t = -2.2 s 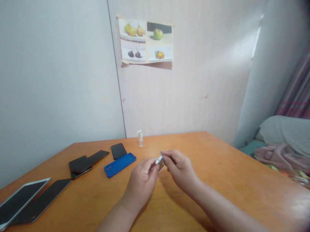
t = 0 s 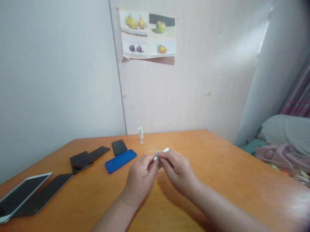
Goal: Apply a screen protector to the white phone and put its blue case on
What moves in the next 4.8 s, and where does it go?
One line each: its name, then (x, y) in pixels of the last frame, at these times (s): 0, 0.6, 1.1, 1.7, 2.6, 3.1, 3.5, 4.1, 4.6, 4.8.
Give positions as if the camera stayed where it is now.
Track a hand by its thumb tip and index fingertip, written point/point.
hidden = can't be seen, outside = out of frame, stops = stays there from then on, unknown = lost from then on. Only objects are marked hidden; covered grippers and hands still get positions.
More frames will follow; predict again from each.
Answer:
white smartphone: (159, 160) (161, 160) (159, 160) (160, 160) (160, 159) (164, 162) stops
small crumpled cleaning wipe: (157, 157) (165, 149) (157, 158) (166, 149) (172, 159) (179, 147) (174, 152) (177, 154) hidden hidden
left hand: (158, 163)/(159, 164) (157, 162)/(159, 162) (158, 163)/(159, 164) (156, 162)/(159, 161) (156, 171)/(156, 161) (156, 165)/(156, 169) (156, 166)/(157, 169) (155, 168)/(157, 172) (157, 169)/(160, 171) (157, 170)/(160, 170)
right hand: (163, 160)/(157, 157) (167, 156)/(162, 152) (164, 159)/(158, 156) (167, 156)/(162, 151) (170, 157)/(169, 154) (178, 146)/(177, 145) (176, 150)/(175, 155) (180, 152)/(177, 154) (174, 155)/(171, 157) (175, 153)/(172, 155)

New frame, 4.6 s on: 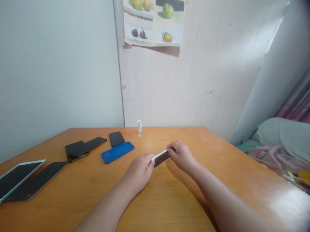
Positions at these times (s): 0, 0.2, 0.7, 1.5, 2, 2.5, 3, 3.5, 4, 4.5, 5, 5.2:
white smartphone: (161, 158) (162, 157) (162, 157) (163, 156) (163, 156) (164, 158) (161, 151) (159, 157) (157, 153) (155, 156) (159, 155) (160, 155)
small crumpled cleaning wipe: hidden hidden hidden (156, 162) (155, 163) (176, 148) (151, 156) (167, 151) (156, 162) (158, 158) (163, 154) (163, 152)
left hand: (154, 162)/(157, 164) (154, 162)/(157, 163) (154, 162)/(157, 164) (154, 165)/(155, 170) (154, 164)/(153, 170) (153, 165)/(151, 170) (153, 162)/(152, 164) (153, 162)/(153, 164) (152, 162)/(151, 164) (155, 156)/(155, 160) (154, 153)/(155, 147) (152, 151)/(155, 150)
right hand: (171, 150)/(168, 151) (173, 148)/(169, 150) (172, 148)/(168, 149) (160, 160)/(154, 160) (160, 158)/(155, 158) (176, 144)/(174, 147) (157, 159)/(151, 162) (167, 149)/(168, 152) (160, 162)/(159, 162) (161, 154)/(157, 151) (165, 149)/(164, 153) (167, 146)/(165, 149)

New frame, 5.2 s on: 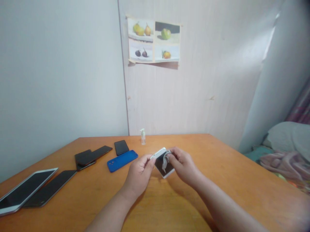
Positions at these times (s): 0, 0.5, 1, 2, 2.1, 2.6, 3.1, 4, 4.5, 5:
white smartphone: (163, 163) (162, 162) (162, 163) (161, 164) (164, 165) (167, 168) (167, 168) (162, 158) (152, 151) (153, 156)
small crumpled cleaning wipe: (166, 160) (166, 155) (170, 152) (161, 159) (169, 153) (168, 151) (168, 151) (157, 165) (166, 161) (168, 163)
left hand: (155, 160)/(158, 158) (158, 164)/(159, 163) (162, 167)/(163, 167) (159, 165)/(160, 164) (159, 165)/(160, 163) (159, 161)/(161, 163) (157, 159)/(158, 164) (155, 158)/(156, 164) (140, 149)/(139, 153) (142, 157)/(142, 158)
right hand: (169, 154)/(167, 157) (169, 155)/(166, 152) (169, 155)/(168, 157) (165, 160)/(163, 157) (168, 156)/(168, 153) (166, 155)/(168, 153) (168, 156)/(169, 157) (160, 166)/(160, 168) (167, 168)/(166, 168) unknown

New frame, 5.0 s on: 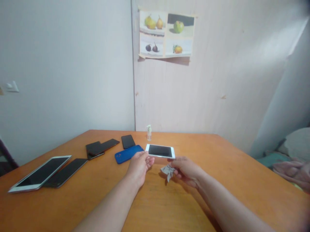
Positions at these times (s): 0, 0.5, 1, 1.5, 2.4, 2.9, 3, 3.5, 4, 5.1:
white smartphone: (160, 151) (164, 154) (173, 152) (172, 154) (170, 150) stops
blue phone case: (128, 154) (128, 154) (128, 154) (127, 153) (136, 160) (160, 173) stops
small crumpled cleaning wipe: (173, 160) (174, 161) (181, 156) (181, 156) (179, 155) (170, 158) (169, 161) (161, 160) (170, 158) (170, 166)
left hand: (148, 151)/(148, 153) (154, 157)/(154, 158) (147, 151)/(146, 151) (141, 157)/(138, 157) (145, 162)/(148, 163) (161, 155)/(162, 156) (167, 158)/(167, 157) (163, 160)/(161, 159) (149, 147)/(149, 149) (155, 187)/(152, 168)

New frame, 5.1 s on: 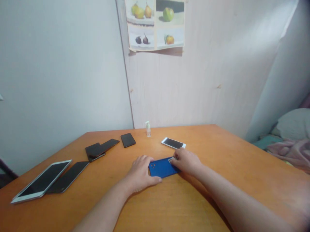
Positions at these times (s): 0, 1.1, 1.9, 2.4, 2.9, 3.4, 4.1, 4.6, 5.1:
blue phone case: (163, 168) (165, 168) (165, 166) (167, 166) (167, 166) (166, 166) (164, 165) (164, 166) (168, 159)
small crumpled cleaning wipe: (172, 159) (171, 159) (174, 158) (177, 158) (177, 159) (173, 160) (166, 172) (169, 172) (181, 145)
left hand: (160, 180)/(155, 163) (167, 184)/(160, 159) (165, 180)/(161, 162) (164, 180)/(160, 160) (167, 182)/(160, 163) (166, 181)/(160, 164) (165, 180)/(161, 165) (164, 180)/(161, 164) (163, 168)/(162, 170)
right hand: (172, 159)/(176, 159) (174, 156)/(177, 158) (175, 155)/(176, 157) (178, 154)/(179, 157) (178, 156)/(179, 157) (175, 160)/(174, 161) (170, 170)/(170, 170) (174, 169)/(172, 167) (184, 142)/(184, 145)

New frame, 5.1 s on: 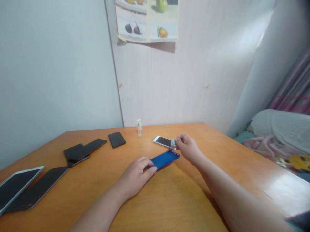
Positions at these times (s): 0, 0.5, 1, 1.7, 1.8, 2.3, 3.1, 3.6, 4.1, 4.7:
blue phone case: (163, 160) (157, 155) (159, 157) (158, 158) (157, 158) (155, 161) (153, 163) (155, 161) (158, 159) (155, 163)
small crumpled cleaning wipe: (174, 144) (170, 145) (167, 146) (174, 143) (172, 143) (168, 151) hidden hidden hidden hidden
left hand: (156, 168)/(155, 170) (150, 157)/(149, 165) (153, 160)/(153, 169) (149, 155)/(150, 162) (147, 154)/(148, 160) (155, 172)/(148, 159) (153, 176)/(149, 158) (153, 176)/(151, 157) (153, 175)/(145, 148) (154, 177)/(146, 150)
right hand: (176, 141)/(176, 143) (171, 144)/(170, 148) (166, 147)/(166, 152) (173, 141)/(173, 147) (172, 142)/(170, 146) (170, 149)/(169, 150) (161, 164)/(157, 156) (153, 170)/(150, 159) (150, 171)/(144, 161) (158, 167)/(156, 156)

